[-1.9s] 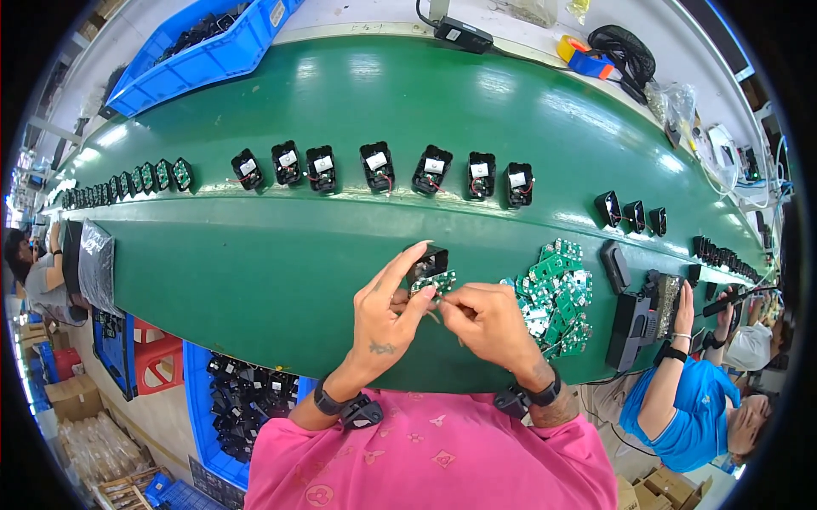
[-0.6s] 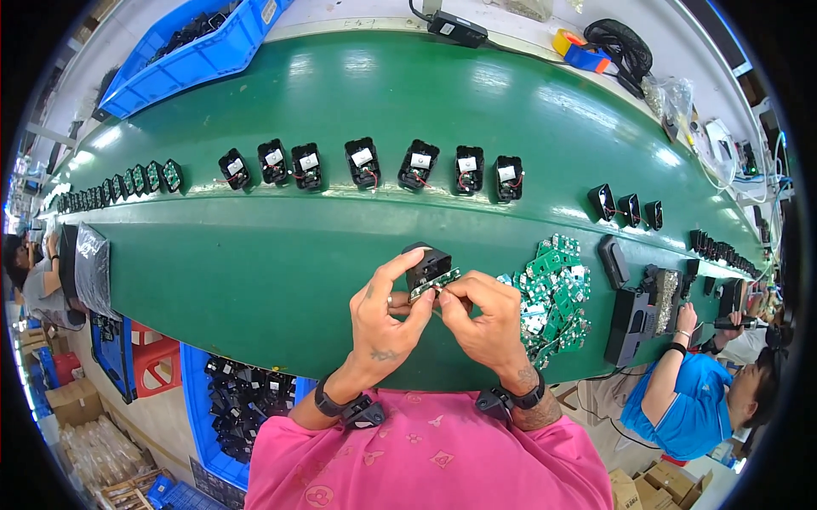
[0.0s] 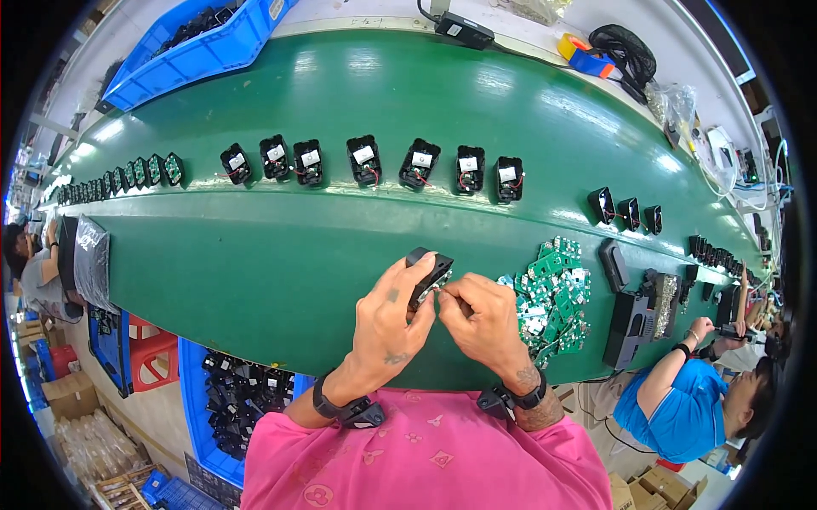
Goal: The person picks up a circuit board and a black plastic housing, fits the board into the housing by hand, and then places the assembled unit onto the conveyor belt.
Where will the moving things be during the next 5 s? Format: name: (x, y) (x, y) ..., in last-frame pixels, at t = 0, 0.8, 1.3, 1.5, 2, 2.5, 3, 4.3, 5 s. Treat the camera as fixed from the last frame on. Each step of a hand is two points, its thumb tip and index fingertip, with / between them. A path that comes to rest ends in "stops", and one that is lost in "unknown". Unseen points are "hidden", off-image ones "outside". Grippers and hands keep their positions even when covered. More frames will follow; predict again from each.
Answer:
black plastic housing: (429, 272) (432, 275) (438, 274) (436, 273) (425, 261) (431, 264) (443, 260) (381, 266) (189, 176)
left hand: (426, 294)/(427, 254) (432, 296)/(430, 252) (435, 296)/(435, 254) (433, 294)/(433, 256) (438, 291)/(432, 239) (430, 287)/(432, 245) (427, 281)/(431, 237) (384, 285)/(377, 266) (188, 177)/(183, 165)
right hand: (445, 297)/(448, 298) (453, 299)/(456, 301) (455, 297)/(458, 300) (449, 298)/(453, 300) (451, 279)/(458, 283) (459, 272)/(462, 291) (448, 268)/(460, 287) (390, 284)/(381, 246) (510, 289)/(505, 274)

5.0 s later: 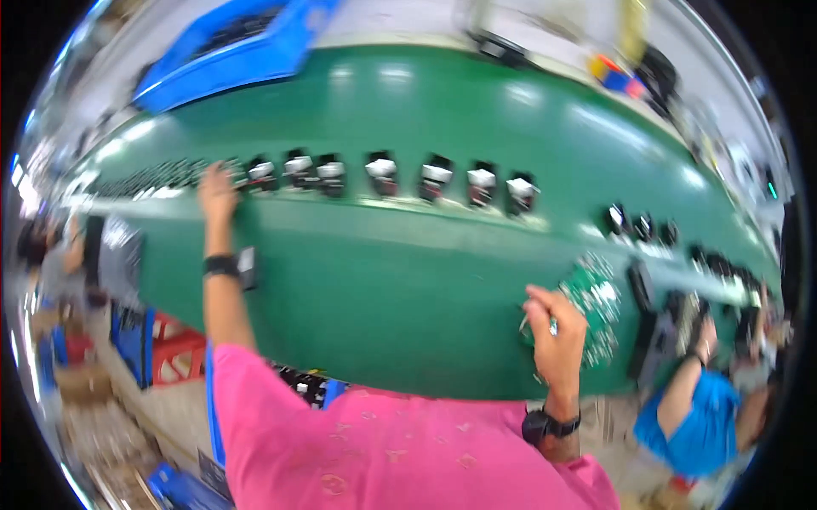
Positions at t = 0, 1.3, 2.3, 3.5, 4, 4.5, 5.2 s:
black plastic housing: (230, 176) (250, 171) stops
black plastic housing: (262, 173) (449, 288) (498, 287) (520, 294) (521, 287) (529, 292) (531, 287)
green circuit board: hidden (487, 317) (489, 294) (499, 300) (501, 294) (508, 305) (509, 302)
left hand: (229, 177)/(224, 166) (457, 296)/(470, 276) (484, 313)/(481, 259) (497, 315)/(498, 267) (491, 309)/(501, 263) (492, 316)/(521, 277) (497, 314)/(523, 274)
right hand: (536, 306)/(532, 291) (493, 315)/(497, 291) (492, 303)/(501, 279) (504, 305)/(505, 290) (517, 305)/(519, 306) (515, 318)/(523, 318) (516, 315)/(514, 321)

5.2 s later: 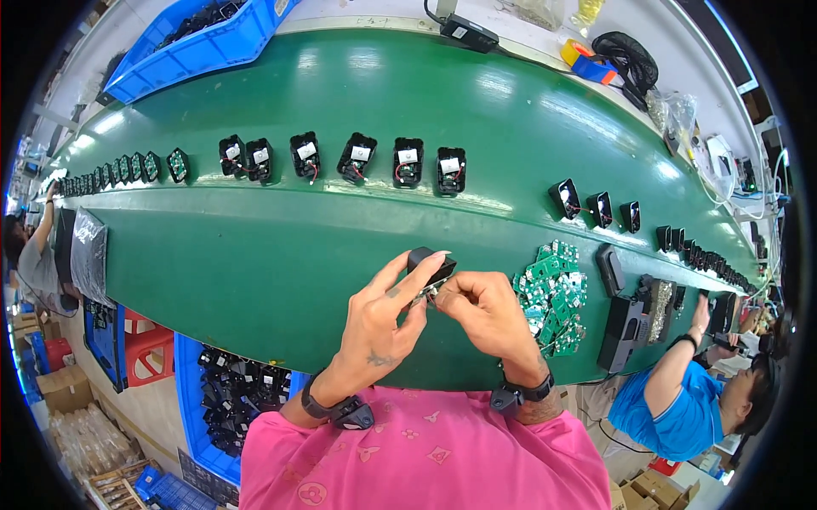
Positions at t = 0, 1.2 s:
right hand: (444, 300)/(444, 307) (455, 273)/(454, 284)

